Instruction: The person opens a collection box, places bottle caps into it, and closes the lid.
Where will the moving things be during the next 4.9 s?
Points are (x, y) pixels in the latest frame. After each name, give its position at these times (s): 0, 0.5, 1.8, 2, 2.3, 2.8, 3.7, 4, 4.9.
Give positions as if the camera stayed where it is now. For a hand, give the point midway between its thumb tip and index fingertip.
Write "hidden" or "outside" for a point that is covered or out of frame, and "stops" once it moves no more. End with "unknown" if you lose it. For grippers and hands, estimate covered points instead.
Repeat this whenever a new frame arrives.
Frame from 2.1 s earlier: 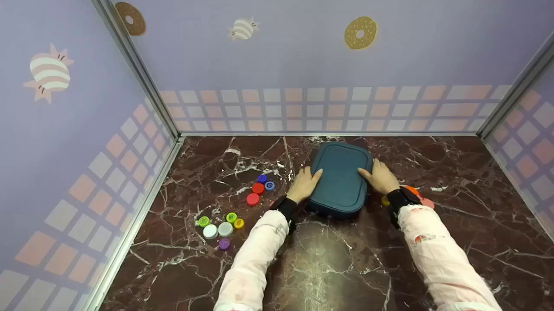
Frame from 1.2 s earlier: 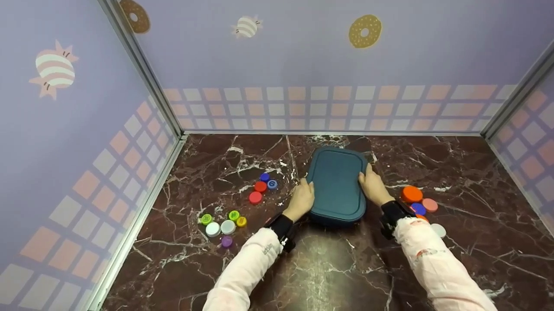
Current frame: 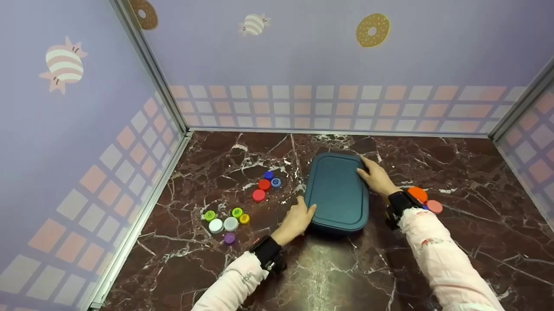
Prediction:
left hand: (307, 199) (294, 186) (291, 173) (292, 173) (294, 172) (290, 181) (291, 194) stops
right hand: (357, 160) (366, 173) (374, 195) (376, 196) (376, 197) (352, 179) (300, 209) (298, 209) (298, 204)

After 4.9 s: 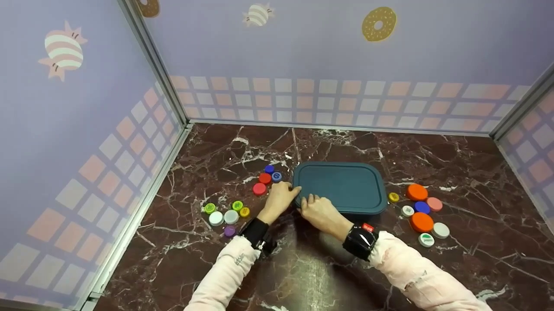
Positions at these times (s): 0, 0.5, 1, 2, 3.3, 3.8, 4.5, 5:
dark teal box lid: (339, 187) (339, 187) (340, 187) (341, 143) (434, 144) (438, 153) (444, 164) (440, 167)
right hand: (299, 199) (299, 200) (300, 200) (343, 148) (479, 124) unknown

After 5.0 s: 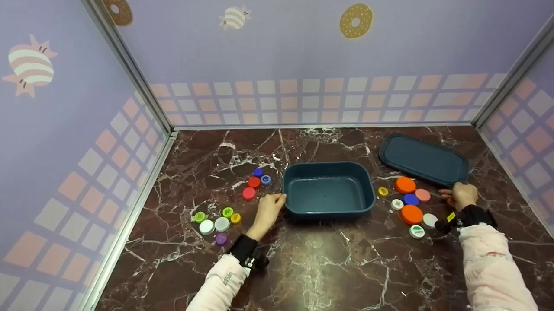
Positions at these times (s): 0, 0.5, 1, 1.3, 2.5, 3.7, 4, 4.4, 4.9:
large orange bottle cap: (405, 184) (405, 184) (405, 184) (405, 184) (400, 172) (360, 164) (355, 166) (352, 170) (347, 174)
left hand: (279, 197) (279, 196) (282, 193) (276, 186) (268, 187) (246, 184) (244, 186) (244, 188) (248, 187)

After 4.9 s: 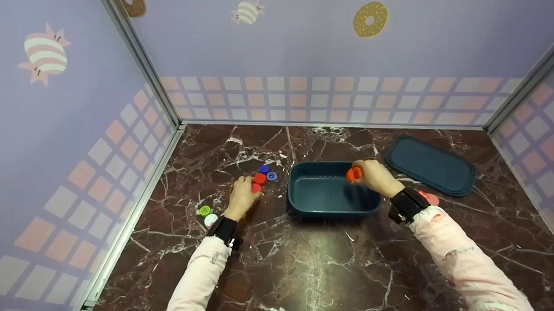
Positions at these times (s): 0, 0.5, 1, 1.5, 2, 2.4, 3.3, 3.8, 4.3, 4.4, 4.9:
pinkish-red bottle cap: (255, 187) (256, 188) (256, 188) (256, 188) (257, 188) (258, 187) (274, 173) (287, 168) (299, 169) (301, 171) (309, 176)
left hand: (254, 183) (255, 184) (256, 185) (256, 185) (256, 185) (256, 183) (273, 170) (286, 165) (297, 167) (298, 167) (305, 174)
right hand: (349, 172) (348, 177) (349, 178) (340, 173) (335, 170) (337, 165) (362, 161) (381, 166) (393, 175) (395, 177) (394, 183)

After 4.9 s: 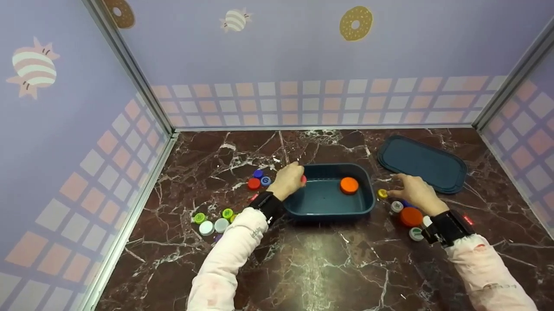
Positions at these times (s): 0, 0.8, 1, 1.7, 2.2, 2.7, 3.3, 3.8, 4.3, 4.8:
dark blue bottle cap: (407, 203) (407, 203) (407, 203) (407, 203) (407, 203) (408, 201) (405, 197) (402, 187) (389, 173) (376, 170)
left hand: (298, 178) (297, 180) (296, 180) (300, 179) (298, 173) (288, 167) (274, 162) (263, 166) (253, 175) (242, 184)
right hand: (386, 183) (387, 187) (387, 187) (393, 186) (401, 190) (399, 196) (399, 198) (397, 185) (384, 171) (369, 169)

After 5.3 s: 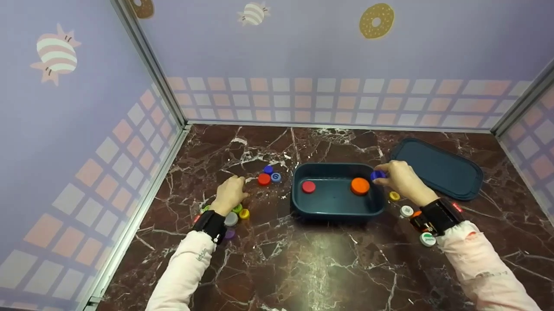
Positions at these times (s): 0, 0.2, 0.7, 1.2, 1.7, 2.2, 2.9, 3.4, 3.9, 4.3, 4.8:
dark blue bottle cap: (378, 175) (374, 179) (366, 187) (363, 191) (361, 198) (361, 202) stops
lime green bottle cap: (237, 207) (237, 207) (237, 208) (237, 207) (237, 206) (237, 205) (240, 197) (250, 184) (270, 175) (284, 173) (299, 176)
left hand: (243, 188) (240, 191) (236, 201) (237, 201) (233, 201) (232, 200) (235, 191) (244, 180) (264, 171) (278, 169) (293, 171)
right hand: (370, 174) (365, 177) (359, 186) (357, 189) (358, 195) (358, 198) (352, 183) (351, 171) (363, 168) (376, 166) (390, 168)

